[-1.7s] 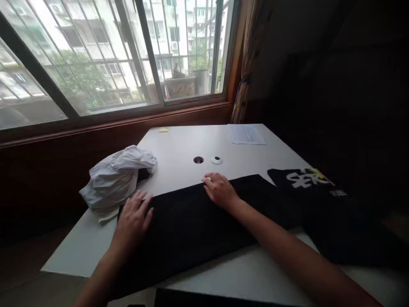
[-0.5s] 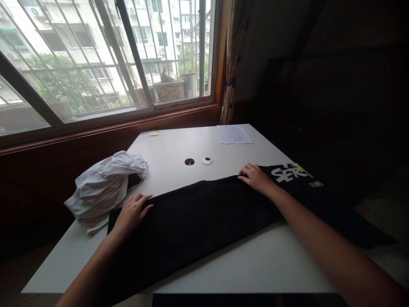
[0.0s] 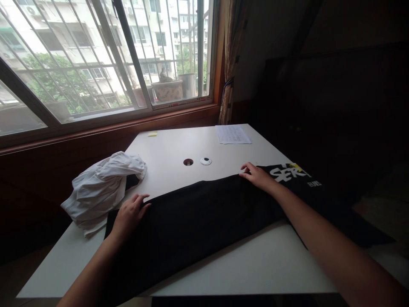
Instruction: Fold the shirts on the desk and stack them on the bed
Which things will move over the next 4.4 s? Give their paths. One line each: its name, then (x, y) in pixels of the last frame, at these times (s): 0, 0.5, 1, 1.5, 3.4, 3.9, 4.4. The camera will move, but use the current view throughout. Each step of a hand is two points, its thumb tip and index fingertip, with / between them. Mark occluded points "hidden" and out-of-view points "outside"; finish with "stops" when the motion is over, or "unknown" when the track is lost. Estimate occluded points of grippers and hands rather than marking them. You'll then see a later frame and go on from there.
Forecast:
left hand: (149, 203)/(150, 198) (145, 201)/(145, 200) (149, 201)/(154, 190) (177, 214)/(178, 196) unknown
right hand: (241, 173)/(241, 171) (241, 174)/(243, 174) (235, 180)/(228, 175) (231, 194)/(229, 180) (259, 180)/(254, 175) (257, 190)/(258, 182) (270, 187)/(269, 183)

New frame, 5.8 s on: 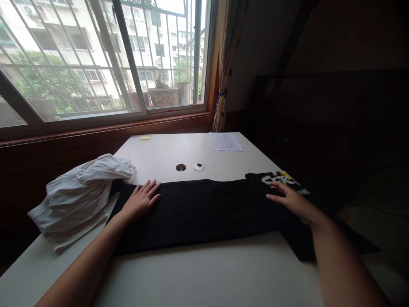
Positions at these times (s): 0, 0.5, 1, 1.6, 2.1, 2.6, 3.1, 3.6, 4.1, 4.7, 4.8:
plain black shirt: (203, 212) (206, 214) (182, 217) (175, 217) (177, 219) (178, 222) (177, 222) (178, 218) (180, 219) (179, 222) (183, 220)
left hand: (159, 196)/(160, 183) (143, 205)/(148, 194) (142, 206)/(147, 196) (142, 207)/(148, 196) (145, 209)/(151, 204) (171, 205)/(172, 206) (174, 204)/(170, 207) (167, 207)/(165, 208) (172, 201)/(177, 194) (170, 197)/(168, 194) (164, 198)/(163, 195)
right hand: (267, 194)/(265, 185) (282, 181)/(281, 173) (186, 179)/(183, 167) (198, 217)/(193, 201) (211, 224)/(203, 205) (205, 250)/(190, 230) (199, 258)/(189, 241) (174, 273)/(170, 256) (174, 275)/(167, 263) (195, 248)/(202, 246) (205, 225)/(211, 226)

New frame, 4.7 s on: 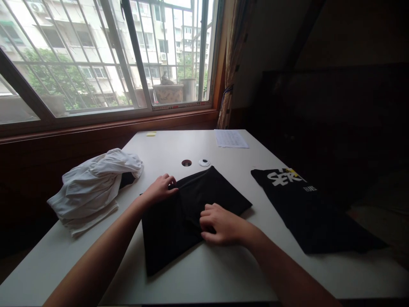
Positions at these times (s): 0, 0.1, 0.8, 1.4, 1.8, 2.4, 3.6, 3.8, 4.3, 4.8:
left hand: (177, 190)/(175, 187) (172, 191)/(170, 188) (173, 201)/(183, 195) (176, 203)/(183, 196) (177, 201)/(187, 194) (180, 191)/(184, 191) (164, 226)/(167, 228) (162, 222)/(165, 224) (162, 226)/(167, 227) (162, 232)/(166, 233)
right hand: (203, 237)/(210, 235) (212, 217)/(218, 218) (221, 207)/(213, 202) (224, 202)/(220, 204) (222, 194)/(218, 194) (223, 182)/(217, 186) (221, 246)/(215, 247) (221, 248)/(215, 249) (221, 256)/(217, 255) (228, 285)/(220, 273)

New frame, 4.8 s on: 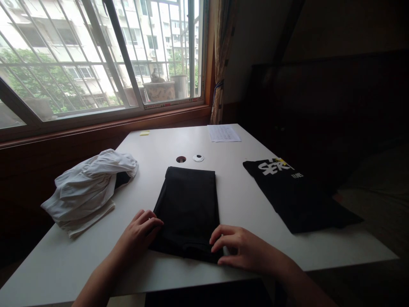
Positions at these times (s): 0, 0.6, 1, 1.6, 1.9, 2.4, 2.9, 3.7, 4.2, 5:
plain black shirt: (187, 210) (187, 210) (187, 209) (188, 203) (190, 204) (201, 226) (194, 201) stops
left hand: (159, 226)/(163, 226) (129, 246)/(160, 228) (140, 232)/(162, 226) (154, 245)/(169, 227) (152, 233)/(165, 228) (137, 170)/(133, 154) (164, 167)/(163, 161) (180, 183)/(180, 174) (156, 184)/(157, 175) (156, 184)/(156, 179)
right hand: (221, 267)/(214, 257) (225, 247)/(210, 238) unknown

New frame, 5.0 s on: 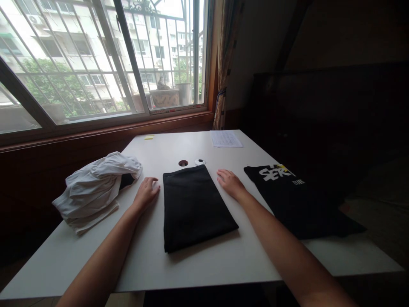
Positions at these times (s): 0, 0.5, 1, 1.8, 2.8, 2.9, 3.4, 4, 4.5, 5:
left hand: (159, 186)/(159, 181) (173, 220)/(165, 225) (171, 221)/(167, 225) (167, 215)/(162, 219) (161, 226)/(156, 216) (161, 226)/(156, 216) (162, 221)/(157, 210) (166, 220)/(171, 205) (169, 192)/(168, 183) (170, 179)/(170, 175)
right hand: (219, 178)/(216, 173) (218, 179)/(215, 174) (218, 179)/(215, 174) (218, 179)/(215, 174) (218, 179)/(215, 174) (218, 179)/(215, 174) (218, 179)/(215, 175) (218, 179)/(213, 174) (206, 188)/(201, 180) (206, 188)/(201, 181)

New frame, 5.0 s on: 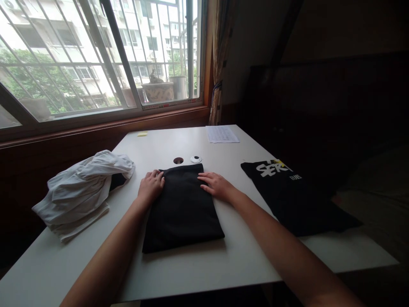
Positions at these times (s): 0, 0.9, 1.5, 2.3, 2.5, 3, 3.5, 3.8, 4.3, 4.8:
left hand: (164, 178)/(164, 174) (157, 180)/(157, 176) (154, 178)/(155, 177) (157, 178)/(154, 172) (155, 176)/(154, 172) (163, 180)/(167, 174) (165, 182)/(165, 173) (164, 181)/(164, 173) (156, 183)/(151, 171) (162, 181)/(150, 170)
right hand: (202, 186)/(196, 179) (202, 186)/(197, 179) (202, 186)/(197, 178) (204, 182)/(200, 175) (204, 182)/(200, 173) (204, 183)/(199, 169) (203, 184)/(196, 177) (204, 182)/(199, 176) (207, 179)/(203, 177) (196, 199)/(193, 184)

